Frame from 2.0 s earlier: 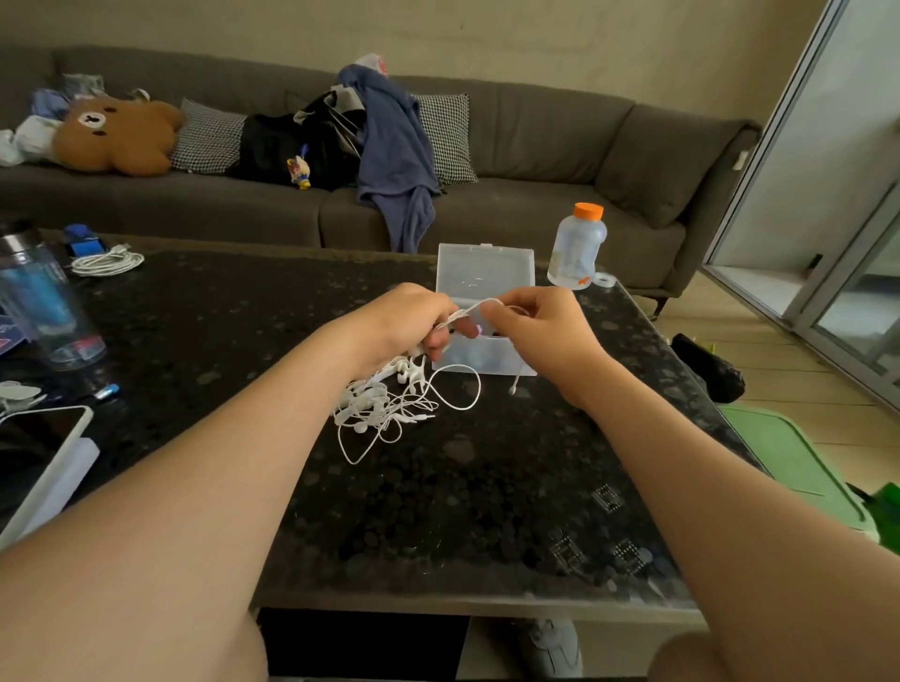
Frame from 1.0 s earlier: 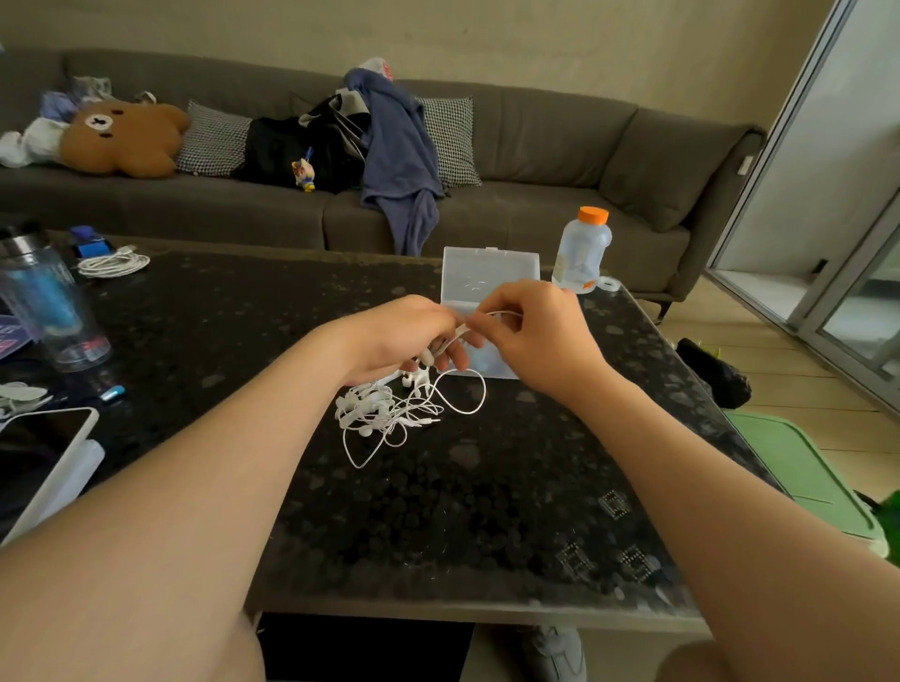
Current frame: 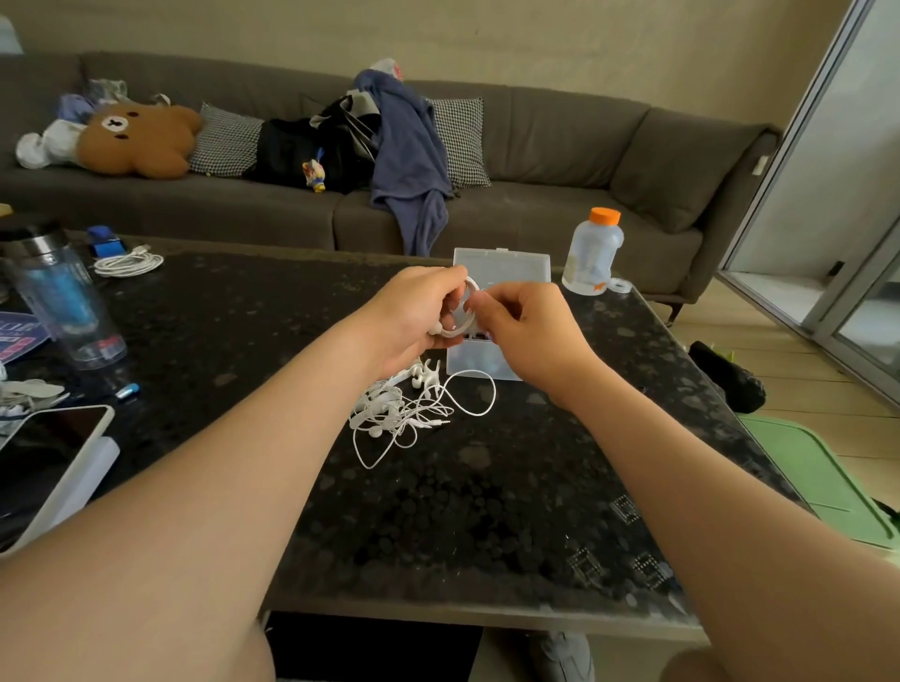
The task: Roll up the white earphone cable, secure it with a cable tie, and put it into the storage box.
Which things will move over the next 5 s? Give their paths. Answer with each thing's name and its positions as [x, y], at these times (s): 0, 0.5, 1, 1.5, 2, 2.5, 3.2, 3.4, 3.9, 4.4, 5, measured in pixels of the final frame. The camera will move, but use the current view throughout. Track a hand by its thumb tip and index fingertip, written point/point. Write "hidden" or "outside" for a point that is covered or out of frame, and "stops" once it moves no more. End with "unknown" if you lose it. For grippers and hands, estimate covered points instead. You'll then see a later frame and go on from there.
white earphone cable: [458, 309] [415, 304] [402, 310] [396, 315] [430, 309] [436, 311] [456, 315] [453, 315] [455, 310] [452, 323] hidden
white cable clip: hidden hidden [409, 362] [436, 329] [470, 286] [497, 284] [473, 288] [473, 292] [471, 284] [468, 314] [484, 287]
left hand: [461, 276]/[457, 301] [405, 275]/[423, 286] [384, 278]/[401, 292] [378, 283]/[398, 297] [414, 274]/[434, 295] [420, 280]/[438, 297] [445, 274]/[467, 299] [441, 271]/[463, 292] [445, 267]/[468, 293] [443, 272]/[454, 285] [468, 257]/[482, 274]
right hand: [473, 291]/[467, 316] [464, 297]/[462, 335] [417, 371]/[421, 347] [434, 313]/[448, 305] [460, 293]/[455, 269] [500, 298]/[491, 260] [477, 304]/[463, 269] [467, 301]/[468, 272] [474, 293]/[479, 269] [469, 316]/[449, 309] [469, 296]/[487, 266]

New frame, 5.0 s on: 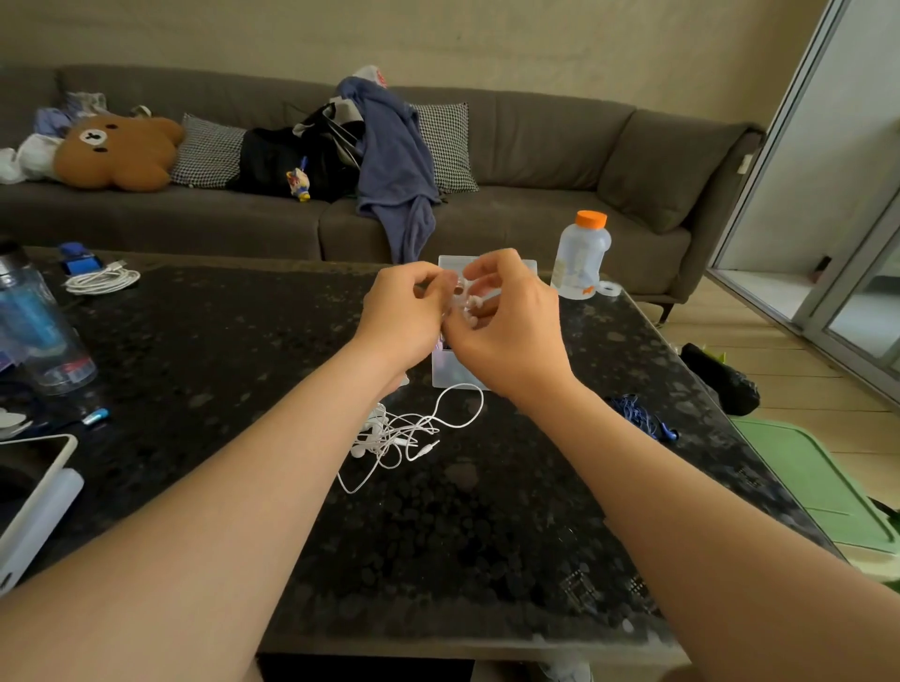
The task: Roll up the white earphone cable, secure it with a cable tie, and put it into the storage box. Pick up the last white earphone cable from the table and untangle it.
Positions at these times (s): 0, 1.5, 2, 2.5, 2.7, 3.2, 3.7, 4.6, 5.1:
white earphone cable: hidden [457, 290] [453, 301] [464, 296] [474, 299] [487, 327] [454, 335] [444, 349] [444, 349]
white earphone cable: [415, 426] [415, 426] [415, 426] [415, 426] [415, 426] [415, 426] [415, 426] [438, 402] [428, 417]
white cable clip: [465, 298] [451, 262] [444, 272] [457, 271] [467, 278] [487, 310] [472, 318] [441, 334] [441, 334]
left hand: [448, 267]/[464, 284] [459, 277]/[469, 272] [465, 265]/[461, 282] [475, 276]/[473, 285] [481, 286]/[485, 297] [469, 333]/[481, 337] [445, 315]/[445, 317] [400, 403]/[419, 414] [424, 400]/[416, 428]
right hand: [451, 307]/[468, 276] [469, 281]/[471, 269] [476, 296]/[474, 280] [491, 294]/[477, 305] [491, 298]/[486, 302] [489, 318]/[505, 330] [461, 333]/[480, 326] [463, 362]/[439, 357] [562, 254]/[515, 288]

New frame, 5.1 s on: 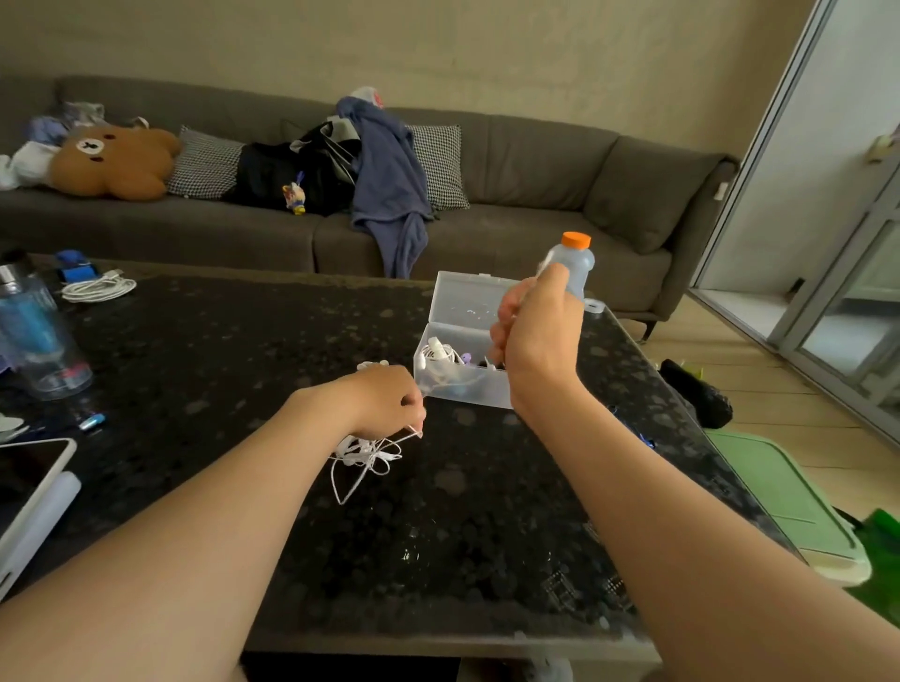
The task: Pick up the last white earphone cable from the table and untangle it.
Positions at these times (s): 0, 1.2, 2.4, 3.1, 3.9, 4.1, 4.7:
white earphone cable: [419, 426] [434, 347] [485, 333] [440, 301] [449, 410] [448, 419] [487, 446]
white earphone cable: [363, 456] [367, 448] [377, 431] [382, 422] [384, 344] [378, 364] [350, 339]
left hand: [416, 409]/[408, 436] [421, 375]/[429, 383] [444, 352]/[433, 391] [419, 336]/[420, 356] [391, 346]/[402, 320] [407, 343]/[396, 311] [374, 299]/[332, 313]
right hand: [546, 274]/[503, 305] [489, 286]/[486, 306] [575, 268]/[558, 280] [499, 256]/[484, 288] [492, 330]/[487, 322] [461, 375]/[442, 387] [513, 397]/[506, 398]

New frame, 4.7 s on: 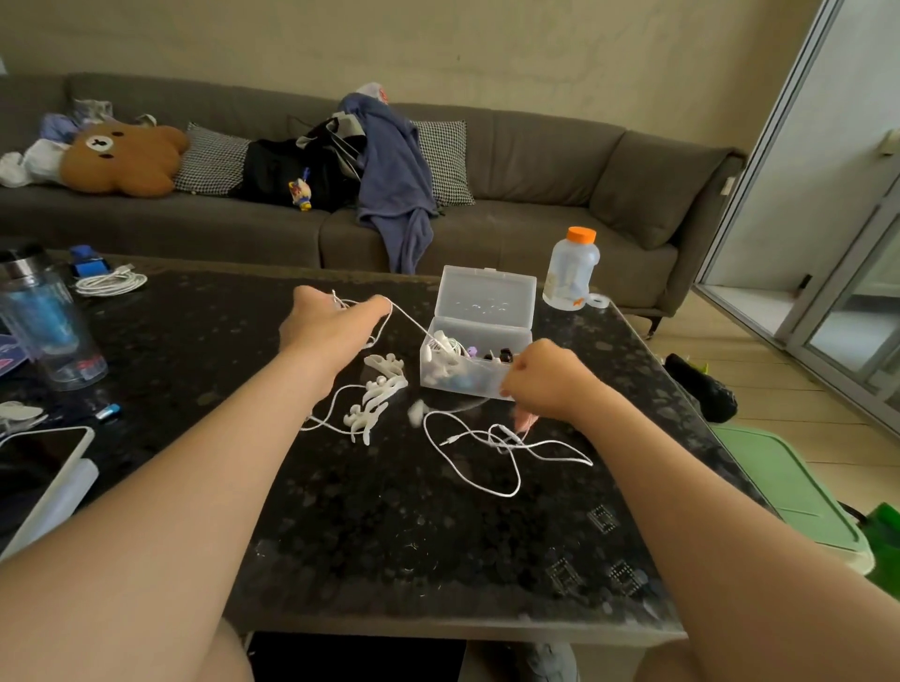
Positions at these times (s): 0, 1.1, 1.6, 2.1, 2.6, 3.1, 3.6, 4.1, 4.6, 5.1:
white earphone cable: [492, 437] [510, 422] [508, 423] [480, 416] [480, 390] [459, 352] [451, 364] [461, 333] [448, 349] [453, 323]
white earphone cable: [359, 330] [368, 443] stops
left hand: [381, 292]/[340, 306] [480, 368]/[465, 394] [478, 365]/[494, 368] [465, 308]/[481, 320] [428, 364]/[465, 369] [460, 305]/[484, 314] [437, 358]/[464, 374] [467, 305]/[497, 306] [440, 341]/[469, 358] [462, 295]/[490, 297]
right hand: [518, 389]/[511, 391] [507, 302]/[489, 324] [497, 313]/[478, 326] [480, 362]/[473, 382] [471, 334]/[472, 372] [474, 351]/[465, 375] [474, 357]/[468, 363] [476, 335]/[474, 383] [475, 319]/[476, 353] [486, 335]/[488, 375]

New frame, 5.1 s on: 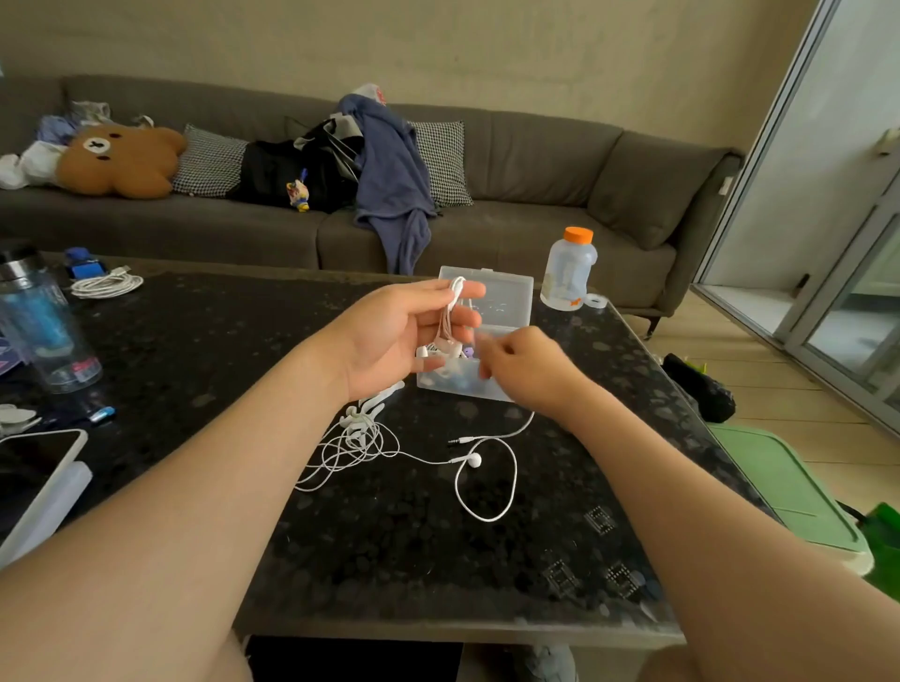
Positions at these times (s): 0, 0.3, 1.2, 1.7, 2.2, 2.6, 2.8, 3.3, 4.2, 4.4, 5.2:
white earphone cable: [449, 323] [440, 320] [441, 328] [452, 341] [448, 321] [459, 343] [465, 336] [440, 321] [437, 336] [438, 330] [415, 323]
left hand: [457, 295]/[485, 298] [443, 312]/[464, 314] [443, 307]/[458, 321] [450, 336]/[479, 362] [452, 302]/[467, 320] [462, 324]/[485, 342] [475, 313]/[502, 330] [435, 306]/[458, 306] [437, 319]/[443, 336] [440, 305]/[450, 335] [402, 294]/[416, 323]
right hand: [482, 336]/[484, 376] [443, 348]/[451, 383] [446, 355]/[442, 387] [510, 300]/[501, 325] [452, 353]/[450, 386] [501, 277]/[491, 320] [508, 291]/[501, 332] [461, 348]/[445, 364] [434, 337]/[439, 326] [440, 327]/[445, 323] [411, 316]/[406, 336]

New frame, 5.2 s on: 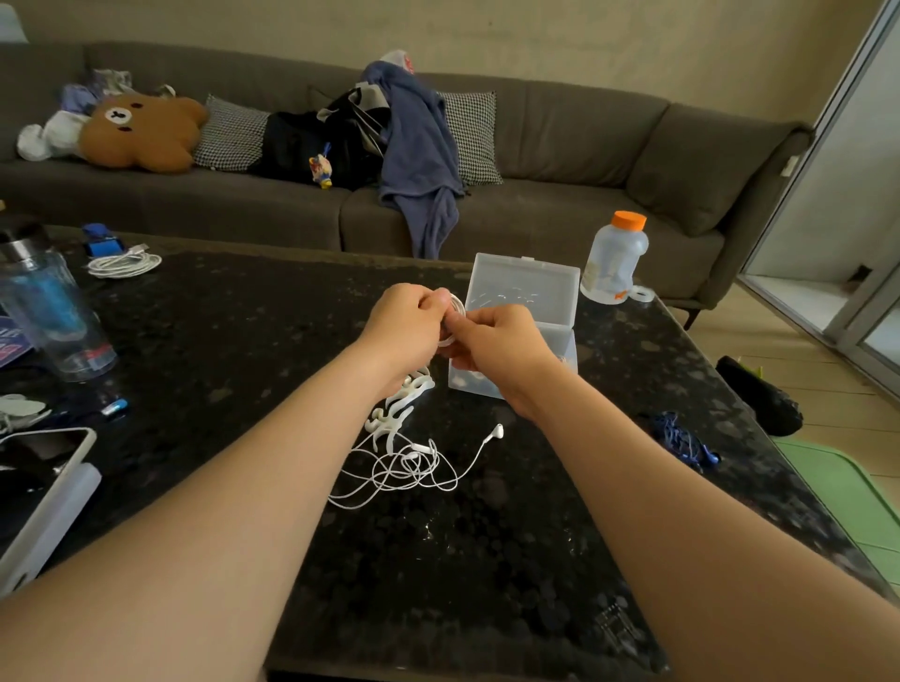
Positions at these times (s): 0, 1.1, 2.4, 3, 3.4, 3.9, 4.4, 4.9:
white earphone cable: [451, 321] [403, 314] [473, 346] [474, 346] [473, 344] [484, 344] [481, 315] [516, 324]
white cable clip: [388, 425] [410, 391] [497, 320] [508, 313] [506, 334] [503, 311] [486, 291] [519, 303]
left hand: [438, 287]/[452, 320] [387, 304]/[389, 298] [466, 308]/[477, 324] [479, 314]/[489, 331] [476, 306]/[489, 324] [486, 300]/[501, 312] [499, 304]/[494, 283] [519, 308]/[511, 320]
right hand: [447, 312]/[440, 334] [401, 403]/[415, 383] [501, 327]/[507, 310] [486, 316]/[502, 275] [485, 332]/[482, 311] [491, 326]/[512, 279] [522, 340]/[517, 286] [572, 350]/[558, 337]

